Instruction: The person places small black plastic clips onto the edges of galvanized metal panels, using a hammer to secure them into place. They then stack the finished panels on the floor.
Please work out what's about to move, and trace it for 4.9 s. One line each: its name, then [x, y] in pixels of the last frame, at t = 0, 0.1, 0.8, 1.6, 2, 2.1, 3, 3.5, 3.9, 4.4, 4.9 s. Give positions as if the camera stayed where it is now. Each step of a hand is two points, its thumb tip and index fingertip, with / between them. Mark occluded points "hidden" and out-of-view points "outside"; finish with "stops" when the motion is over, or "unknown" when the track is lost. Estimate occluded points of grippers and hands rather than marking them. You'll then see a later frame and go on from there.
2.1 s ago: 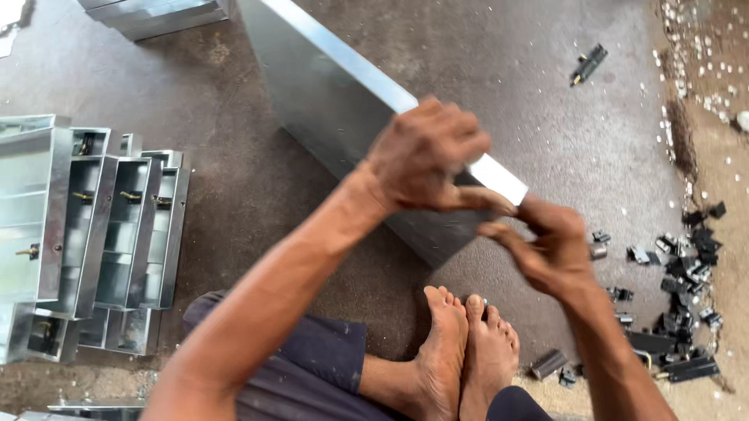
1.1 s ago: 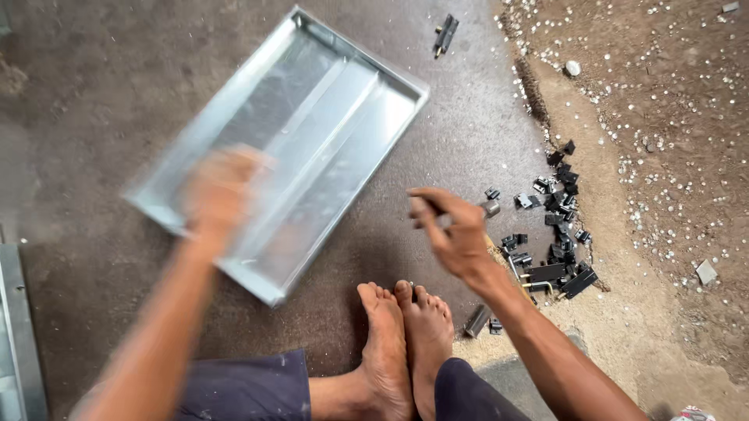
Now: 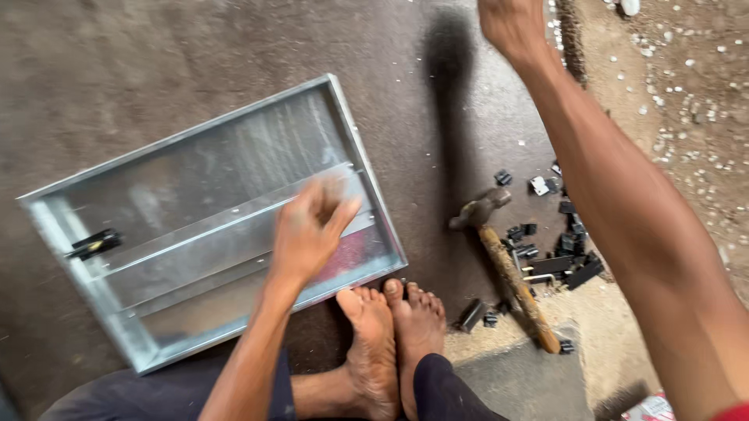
wooden-handled hammer: [509, 269] [509, 269] [509, 269] [509, 269] [509, 269] [509, 269] [509, 269] [496, 280] [456, 226] [411, 177] [478, 151]
black latch with brass bolt: [409, 111] [413, 101] [297, 191] [323, 179] [321, 176] [315, 167] [271, 131] [283, 155] [283, 179] [286, 175] [204, 165]
pointed metal punch: hidden hidden hidden [257, 195] [285, 183] [299, 178] [306, 165] [305, 161] [313, 170] [328, 156] hidden
left hand: [354, 202]/[339, 194] [360, 157]/[359, 140] [272, 193]/[258, 177] [276, 188]/[273, 176] [302, 177]/[300, 170] [316, 162]/[316, 158] [331, 152]/[322, 138] [338, 147]/[323, 155] [342, 158]/[330, 155] [341, 154]/[333, 158] [420, 264]/[426, 251]
right hand: [465, 7]/[461, 9] [482, 67]/[469, 62] [577, 257]/[573, 241] [568, 202]/[572, 190] [562, 177]/[565, 169] [499, 153]/[499, 147] [356, 144]/[369, 137] [486, 301]/[514, 285] [456, 263]/[470, 262] [421, 217]/[436, 233] [484, 207]/[484, 235]

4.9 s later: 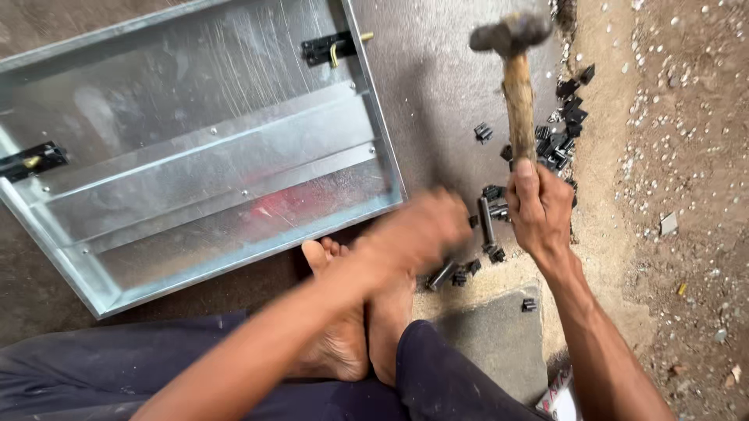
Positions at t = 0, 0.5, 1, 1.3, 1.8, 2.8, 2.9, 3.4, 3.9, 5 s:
wooden-handled hammer: [520, 111] [553, 142] [532, 163] [512, 123] [497, 81] [499, 153] [499, 143] [486, 183] [702, 142] [492, 228]
thick steel cylinder: [441, 275] [441, 275] [441, 275] [441, 275] [441, 275] hidden hidden outside [380, 33] hidden
thin steel rod: [486, 221] [440, 153] [353, 25] [364, 33] [374, 52] [506, 251] stops
left hand: [447, 222]/[453, 209] [477, 233]/[484, 225] [368, 48]/[372, 30] [368, 47]/[367, 25] [366, 60]/[373, 41] [438, 255]/[454, 256] [439, 257]/[441, 255] [364, 25]/outside [367, 39]/[383, 17] [377, 80]/[366, 60]
right hand: [529, 165]/[516, 196] [548, 186]/[532, 216] [535, 210]/[525, 232] [532, 181]/[514, 211] [498, 160]/[489, 182] [502, 188]/[496, 219] [501, 190]/[496, 219] [501, 238]/[494, 240] [589, 176]/[545, 181] [532, 217]/[527, 232]

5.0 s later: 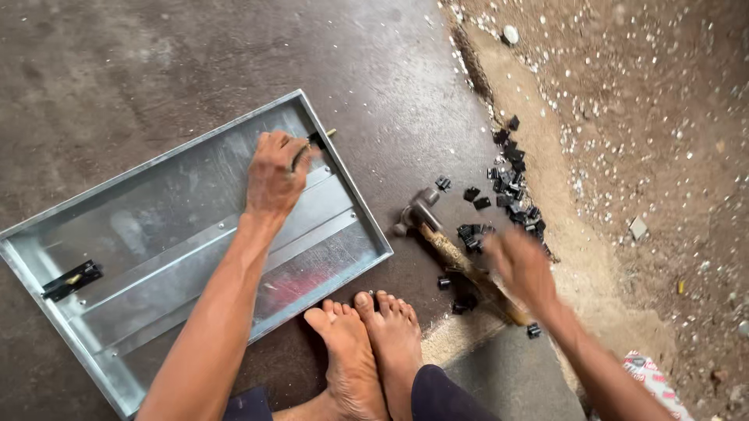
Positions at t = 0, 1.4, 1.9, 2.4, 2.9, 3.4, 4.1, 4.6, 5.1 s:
galvanized metal panel: [199, 251] [199, 251] [199, 251] [199, 251] [218, 237] [218, 232] [220, 238] stops
wooden-handled hammer: [459, 257] [459, 257] [474, 253] [478, 236] [366, 196] [366, 185] [373, 164] [395, 138] [430, 123]
black latch with brass bolt: [314, 143] [314, 143] [314, 143] [314, 143] [333, 138] [324, 145] [326, 140] [327, 138] [320, 136]
pointed metal punch: [297, 159] [294, 334] [303, 335] [291, 279] hidden hidden hidden hidden hidden
left hand: [317, 157]/[304, 144] [318, 316]/[305, 324] [327, 323]/[314, 326] [302, 271]/[295, 272] [320, 147]/[277, 94] [314, 143]/[275, 103] [311, 145]/[257, 83] [315, 144]/[252, 73] [310, 139]/[252, 77]
right hand: [490, 235]/[492, 249] [461, 267]/[479, 245] [504, 285]/[522, 267] [509, 283]/[521, 265] [411, 234]/[422, 257] [408, 234]/[418, 256] [420, 215]/[427, 242] [425, 223]/[426, 245] [433, 213]/[425, 225]

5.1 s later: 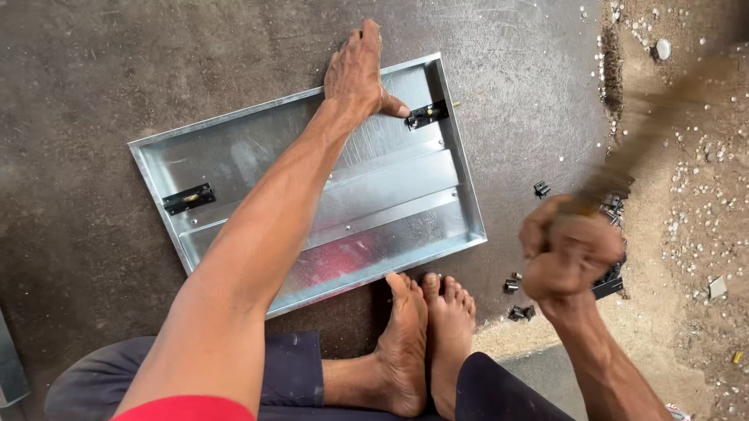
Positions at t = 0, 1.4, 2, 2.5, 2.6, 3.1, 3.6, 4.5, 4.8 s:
galvanized metal panel: [314, 189] [297, 208] hidden hidden hidden hidden outside outside outside
wooden-handled hammer: [638, 140] [488, 188] stops
left hand: [408, 114]/[377, 31] [365, 287]/[364, 306] outside outside outside outside outside [15, 354]/outside outside
right hand: [552, 232]/[525, 240] [410, 266]/[416, 237] [191, 273]/[172, 273] [234, 314]/[230, 295] [290, 286]/[287, 267] [308, 254]/[303, 242] [281, 245]/[276, 236] [110, 301]/[105, 279] [255, 220]/[260, 184]

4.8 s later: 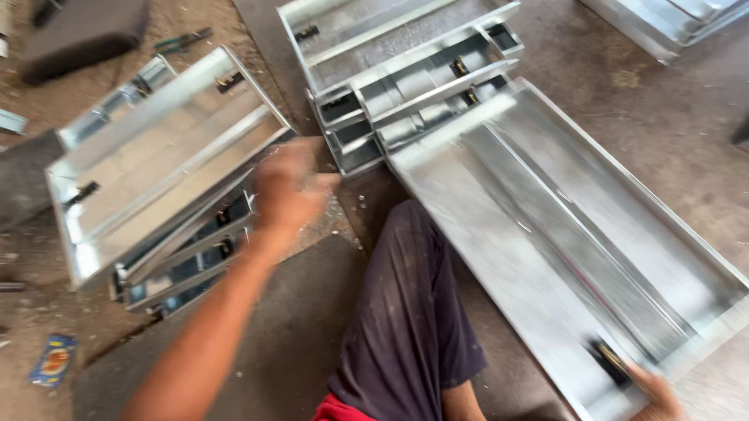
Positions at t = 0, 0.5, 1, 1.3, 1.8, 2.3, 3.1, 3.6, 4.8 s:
galvanized metal panel: [166, 161] [149, 73] [444, 38] [402, 23] [406, 12] hidden hidden hidden hidden
galvanized metal panel: [568, 251] [648, 338] [665, 379] [626, 315] [653, 320] [616, 299] [615, 323] stops
black latch with brass bolt: hidden hidden hidden hidden hidden hidden outside outside [611, 390]
pointed metal punch: hidden hidden hidden hidden hidden hidden hidden outside [573, 376]
left hand: [336, 176]/[316, 144] [183, 68]/[181, 62] [376, 81]/[387, 54] [410, 136]/[411, 83] [416, 110]/[435, 63] [558, 309]/[558, 302] outside/[575, 399] outside [602, 386]/[612, 388]
right hand: [639, 347]/[622, 334] [585, 364]/[595, 355] [609, 396]/[627, 389] outside outside outside outside outside outside

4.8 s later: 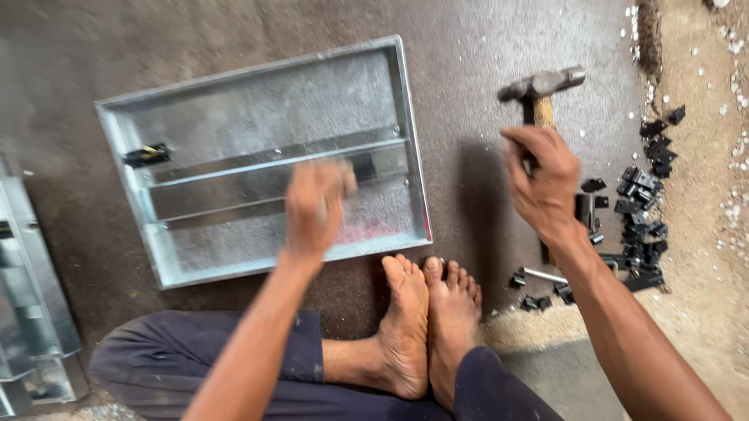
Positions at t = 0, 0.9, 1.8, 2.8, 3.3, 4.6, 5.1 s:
wooden-handled hammer: [545, 146] [545, 146] [541, 127] [534, 104] [656, 168] [622, 174] [571, 194]
black latch with brass bolt: [357, 168] [404, 43] [405, 65] [392, 51] stops
thick steel cylinder: [584, 210] [584, 210] [584, 210] [584, 210] [584, 210] hidden [410, 16]
pointed metal punch: [323, 208] [369, 88] [375, 100] hidden hidden hidden hidden
left hand: [348, 177]/[351, 172] [398, 87]/[393, 75] [402, 95]/[398, 86] [394, 103]/[394, 89] [508, 178]/[513, 164] [524, 188]/[544, 181] [424, 42]/[427, 20]
right hand: [513, 143]/[510, 132] [422, 94]/[434, 88] [539, 174]/[547, 173] [534, 164]/[526, 191] [632, 221]/[606, 248] [605, 224]/[577, 252] [570, 244]/[553, 273]

